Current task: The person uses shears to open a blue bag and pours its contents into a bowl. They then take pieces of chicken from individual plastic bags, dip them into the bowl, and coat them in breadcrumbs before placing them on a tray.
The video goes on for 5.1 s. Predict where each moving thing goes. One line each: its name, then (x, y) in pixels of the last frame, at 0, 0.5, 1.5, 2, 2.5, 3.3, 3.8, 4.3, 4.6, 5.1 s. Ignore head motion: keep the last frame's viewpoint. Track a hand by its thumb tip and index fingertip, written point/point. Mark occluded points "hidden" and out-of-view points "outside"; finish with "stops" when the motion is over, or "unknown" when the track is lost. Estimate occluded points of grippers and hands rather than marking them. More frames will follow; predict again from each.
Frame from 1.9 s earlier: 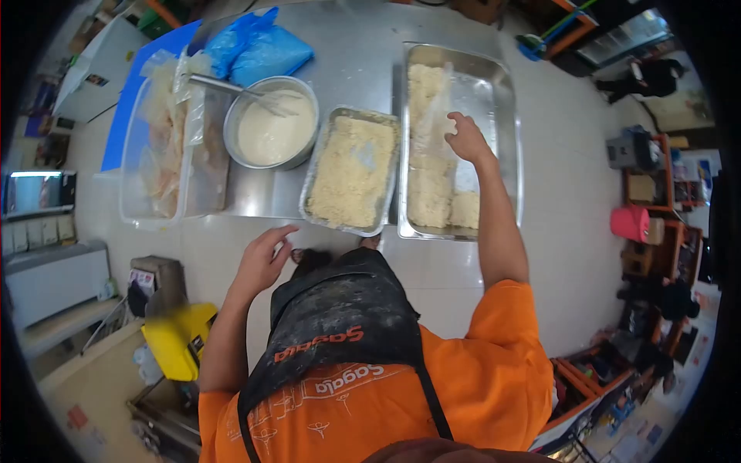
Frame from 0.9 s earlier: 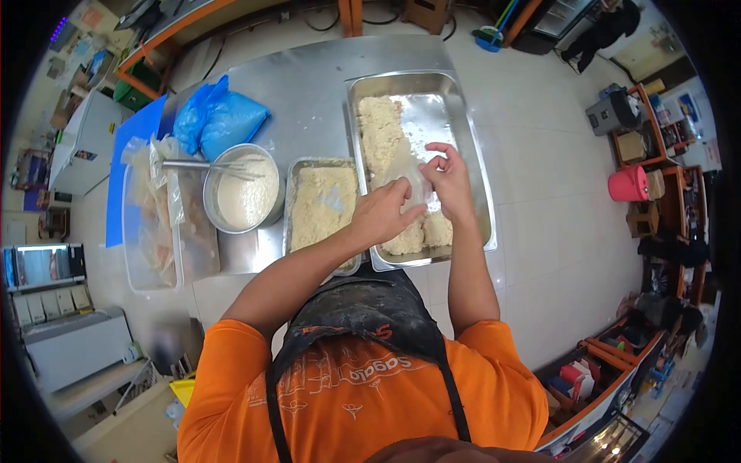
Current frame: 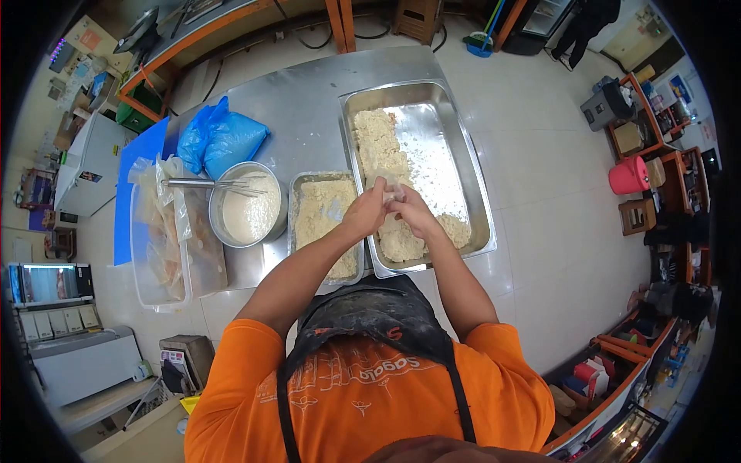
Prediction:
small metal tray of breadcrumbs: (325, 220) (325, 220) (325, 220) (325, 220) (325, 220) (325, 220) (321, 212) (313, 214) (326, 207) (318, 205)
left hand: (385, 207)/(381, 185) (404, 201)/(396, 198) (413, 222)/(413, 221) (423, 233)/(426, 228) (425, 250)/(427, 248) (258, 346)/(260, 347) (247, 374)/(251, 376) (232, 372)/(236, 374) (236, 366)/(239, 368) (237, 360)/(241, 363)
right hand: (389, 206)/(386, 192) (399, 191)/(400, 181) (417, 203)/(412, 192) (454, 181)/(427, 168) (445, 167)/(406, 153) (327, 275)/(333, 270) (325, 260)/(327, 253) (322, 248)/(331, 238) (338, 227)/(341, 217) (217, 120)/(222, 110)

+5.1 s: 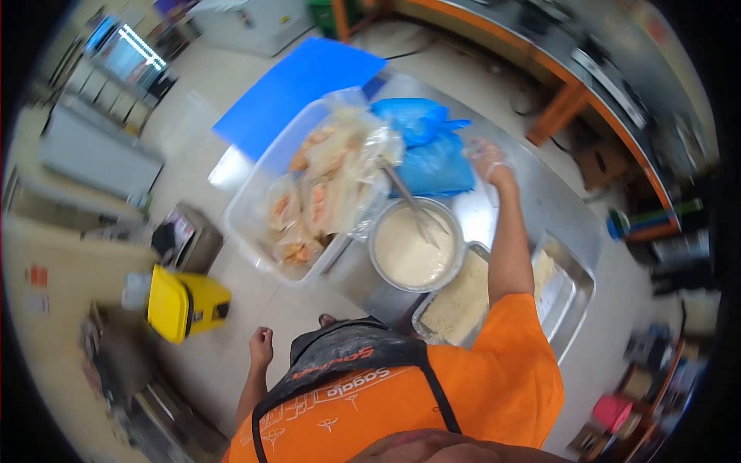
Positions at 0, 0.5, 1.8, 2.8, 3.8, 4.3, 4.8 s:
blue plastic bag of breadcrumbs: (438, 166) (438, 166) (438, 166) (438, 166) (440, 166) (447, 173) (460, 184)
metal kitchen shears: hidden hidden (245, 203) (204, 200) (525, 322) (521, 218) (500, 189)
blue plastic bag knot: (456, 125) (456, 125) (456, 125) hidden (467, 124) (471, 128) (480, 151)
left hand: (269, 331)/(269, 333) (260, 296)/(258, 296) (236, 216)/(236, 222) (196, 244)/(196, 245) (473, 127)/(469, 115) (482, 131)/(471, 127) (495, 159)/(484, 155)
right hand: (467, 153)/(473, 143) (472, 182)/(471, 168) (396, 342)/(409, 333) (205, 231)/(210, 208) (507, 323)/(514, 326) (515, 228)/(525, 234) (496, 206)/(514, 200)

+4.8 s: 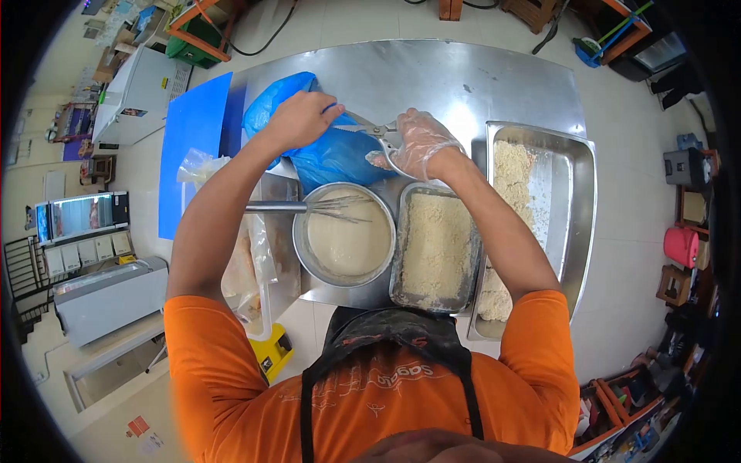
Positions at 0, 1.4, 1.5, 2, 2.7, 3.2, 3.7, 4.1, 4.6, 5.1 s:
blue plastic bag of breadcrumbs: (336, 156) (350, 144) (351, 143) (356, 140) (321, 225) (395, 418) (453, 380) (457, 338) (464, 328) (462, 328)
metal kitchen shears: (377, 132) (391, 126) (419, 122) (416, 130) (425, 136) stops
blue plastic bag knot: (331, 106) (357, 63) (377, 93) (404, 140) stops
left hand: (342, 109)/(333, 110) (352, 68)/(350, 63) (354, 87)/(356, 80) (350, 89)/(347, 84) (294, 72)/(303, 81) (410, 368)/(404, 360) (422, 348)/(443, 326) (424, 313)/(445, 323) (424, 319)/(449, 316) (422, 328)/(449, 317)
right hand: (377, 160)/(408, 128) (389, 139)/(413, 138) (419, 134)/(437, 136) (423, 144)/(433, 134) (361, 290)/(395, 272) (439, 449)/(449, 436) (462, 429)/(464, 427) (464, 314)/(472, 319) (473, 271)/(485, 267) (473, 256)/(486, 251)

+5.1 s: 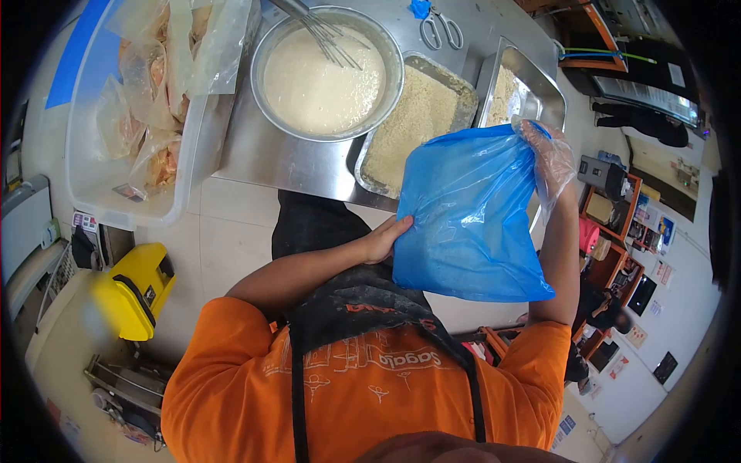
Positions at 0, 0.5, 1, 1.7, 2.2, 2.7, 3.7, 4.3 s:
blue plastic bag of breadcrumbs: (469, 214) (491, 190) (480, 200) (516, 235) (595, 38) outside stops
small metal tray of breadcrumbs: (417, 125) (417, 125) (417, 125) (417, 125) (417, 125) (417, 125) (415, 129) (426, 111)
left hand: (411, 214)/(428, 210) (427, 173)/(446, 182) (410, 184)/(432, 199) (447, 260)/(458, 186) (495, 13)/outside unknown
right hand: (524, 120)/(519, 127) (562, 100)/(564, 108) (558, 129)/(555, 132) (600, 291)/(605, 280) (669, 140)/(651, 129) (460, 33)/(459, 34) (388, 195)/(390, 191) (406, 175)/(405, 171)

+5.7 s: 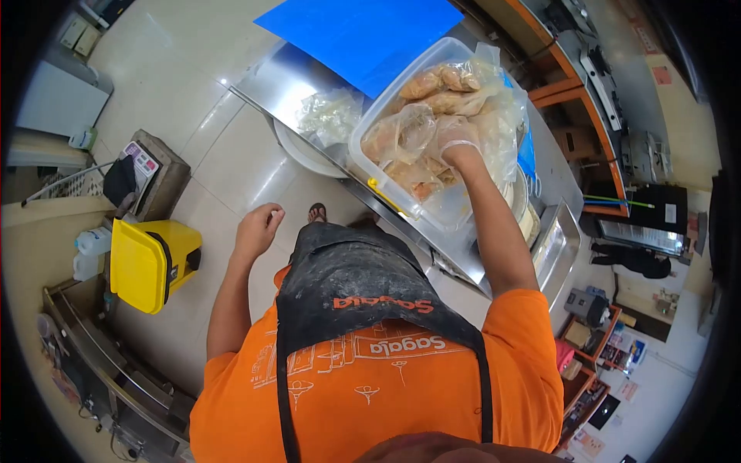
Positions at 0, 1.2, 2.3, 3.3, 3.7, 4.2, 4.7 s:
clear plastic bag of chicken: (401, 134) (385, 138) (390, 147) (394, 149) (389, 151) (384, 148) (384, 148)
clear plastic bag of chicken: (421, 178) (421, 178) (421, 178) (421, 178) (421, 178) (411, 170) (407, 165)
left hand: (283, 213)/(280, 211) (277, 212)/(274, 210) (266, 196)/(264, 195) (273, 192)/(270, 190) stops
right hand: (445, 139)/(444, 135) (382, 137)/(386, 131) (373, 155)/(377, 146) (388, 156)/(386, 135) (411, 170)/(408, 153) (418, 170)/(421, 165) (416, 172)/(416, 168)

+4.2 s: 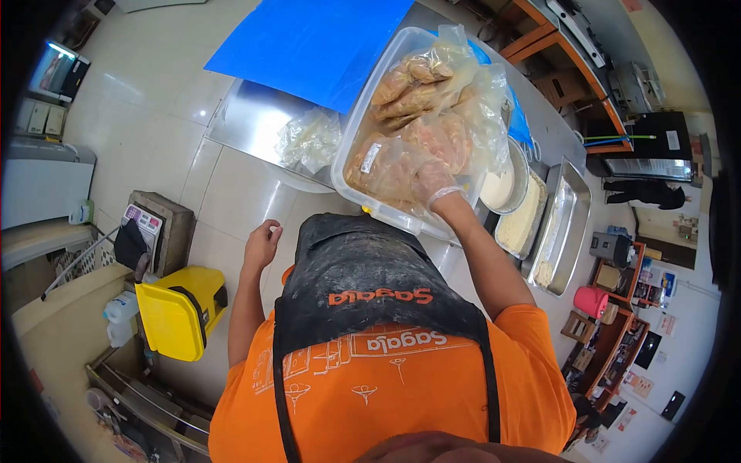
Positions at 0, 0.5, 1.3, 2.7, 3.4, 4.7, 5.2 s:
raw chicken piece: hidden (400, 180) (401, 187) (439, 173) (481, 190) (507, 217) (504, 185)
left hand: (280, 229)/(276, 226) (278, 233)/(275, 230) (282, 228)/(279, 225) (283, 225)/(279, 222) (287, 225)/(283, 222) (298, 177)/(299, 167) (409, 158)/(413, 146)
right hand: (409, 179)/(411, 171) (406, 186)/(407, 178) (399, 199)/(402, 192) (451, 164)/(444, 163) (495, 195)/(487, 184) (522, 221)/(521, 222) (509, 187)/(512, 193)

